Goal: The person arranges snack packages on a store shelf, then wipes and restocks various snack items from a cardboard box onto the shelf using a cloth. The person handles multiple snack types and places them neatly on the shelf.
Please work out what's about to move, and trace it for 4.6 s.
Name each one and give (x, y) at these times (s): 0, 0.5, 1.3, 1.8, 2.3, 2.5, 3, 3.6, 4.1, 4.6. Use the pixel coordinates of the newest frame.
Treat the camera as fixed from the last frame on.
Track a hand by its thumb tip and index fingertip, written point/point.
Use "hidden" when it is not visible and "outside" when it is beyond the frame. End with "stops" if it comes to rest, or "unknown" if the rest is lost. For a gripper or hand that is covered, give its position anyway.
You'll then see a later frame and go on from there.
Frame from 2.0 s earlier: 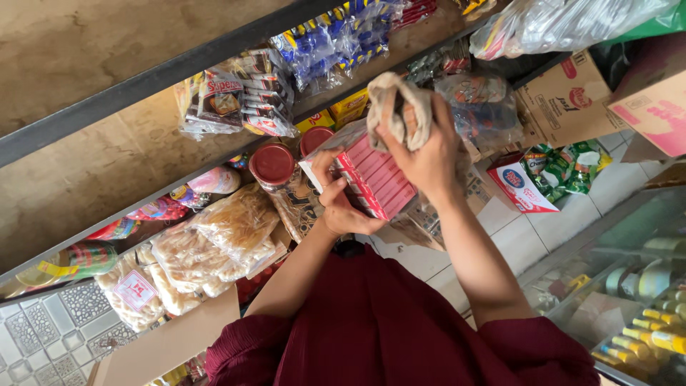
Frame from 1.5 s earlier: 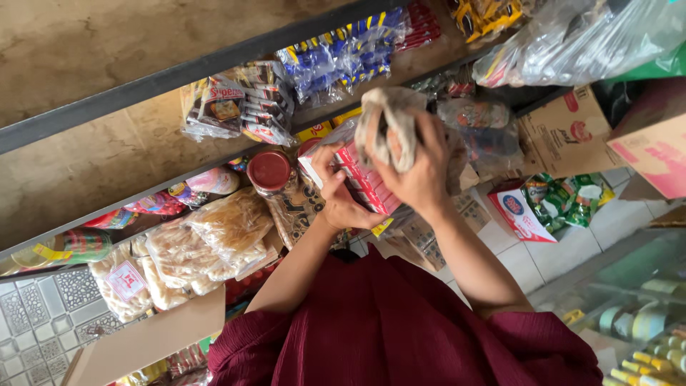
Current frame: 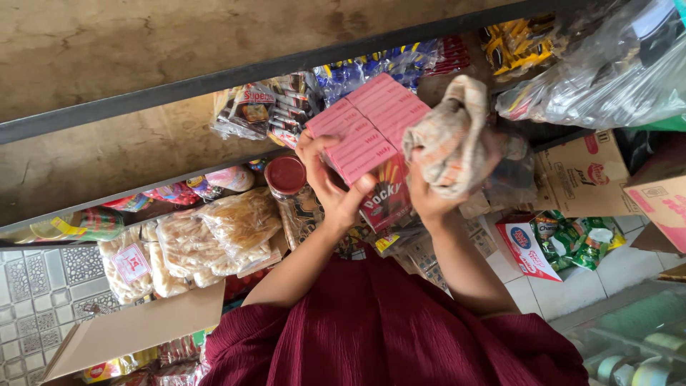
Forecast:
red Pocky multipack box: (370, 145) (349, 122) (355, 142) (351, 139) (367, 147) (367, 154) (364, 199) (339, 169) (368, 153) (396, 155)
beige wiping cloth: (452, 139) (389, 180) (454, 163) (385, 200) (433, 193) (463, 177) (409, 147) (385, 196) (437, 165) (379, 253)
left hand: (373, 183)/(335, 142) (335, 149)/(302, 124) (279, 124)/(321, 107) (276, 139)/(315, 117) (289, 136)/(334, 122) (294, 128)/(340, 115) (311, 130)/(361, 129) (284, 133)/(324, 131) (336, 155)/(301, 125) (392, 200)/(333, 120)
right hand: (417, 153)/(475, 132) (350, 215)/(362, 198) (424, 176)/(471, 166) (357, 220)/(374, 202) (416, 208)/(441, 189) (446, 195)/(463, 165) (385, 162)/(408, 119) (374, 223)/(380, 185) (430, 169)/(417, 155) (427, 146)/(390, 130)

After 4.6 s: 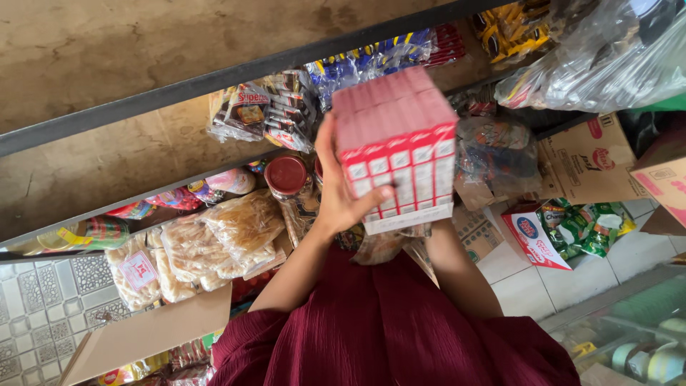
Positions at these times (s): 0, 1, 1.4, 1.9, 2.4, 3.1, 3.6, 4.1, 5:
red Pocky multipack box: (394, 148) (378, 185) (332, 153) (306, 182) (275, 199) (162, 141) (154, 138) (143, 132) (127, 147)
beige wiping cloth: (382, 247) (416, 137) (388, 170) (320, 228) stops
left hand: (393, 193)/(328, 115) (404, 210)/(376, 141) (357, 186)/(289, 140) (298, 207)/(236, 150) (204, 231)/(203, 158) (85, 124)/(91, 100) (112, 142)/(63, 114) (176, 148)/(111, 123) (161, 135)/(115, 102)
right hand: (426, 137)/(388, 123) (397, 166)/(404, 126) (381, 196)/(386, 156) (343, 199)/(336, 186) (306, 197)/(286, 177) (158, 171)/(160, 131) (173, 141)/(169, 112) (207, 191)/(191, 154) (216, 209)/(195, 153)

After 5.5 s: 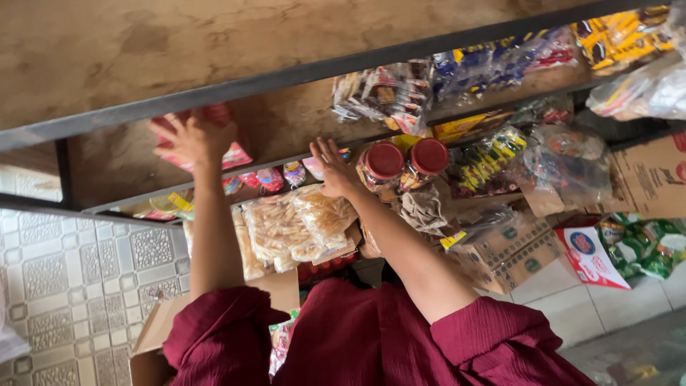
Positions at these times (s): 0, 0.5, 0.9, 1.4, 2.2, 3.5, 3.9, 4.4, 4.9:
red Pocky multipack box: (202, 139) (138, 161) (106, 170) (122, 173) stops
beige wiping cloth: (423, 209) (423, 209) (423, 209) (423, 209) (432, 203) (476, 183) (592, 119) (657, 66) (663, 84)
clear bag of Superco biscuit packs: (364, 93) (364, 93) (364, 93) (364, 93) (364, 93) (388, 110) (481, 109) (523, 144) (497, 157)
left hand: (228, 122)/(199, 99) (154, 126)/(102, 109) (106, 127)/(61, 119) (247, 142)/(219, 128) (369, 145)/(341, 124) (400, 125)/(355, 109) (482, 146)/(446, 117) (516, 157)/(501, 134) (519, 164)/(508, 122)
right hand: (318, 191)/(310, 138) (317, 192)/(307, 141) (317, 194)/(307, 141) (317, 192)/(307, 141) (419, 217)/(440, 196) (461, 204)/(455, 180) (575, 144)/(577, 117) (560, 95)/(578, 62) (538, 134)/(548, 108)

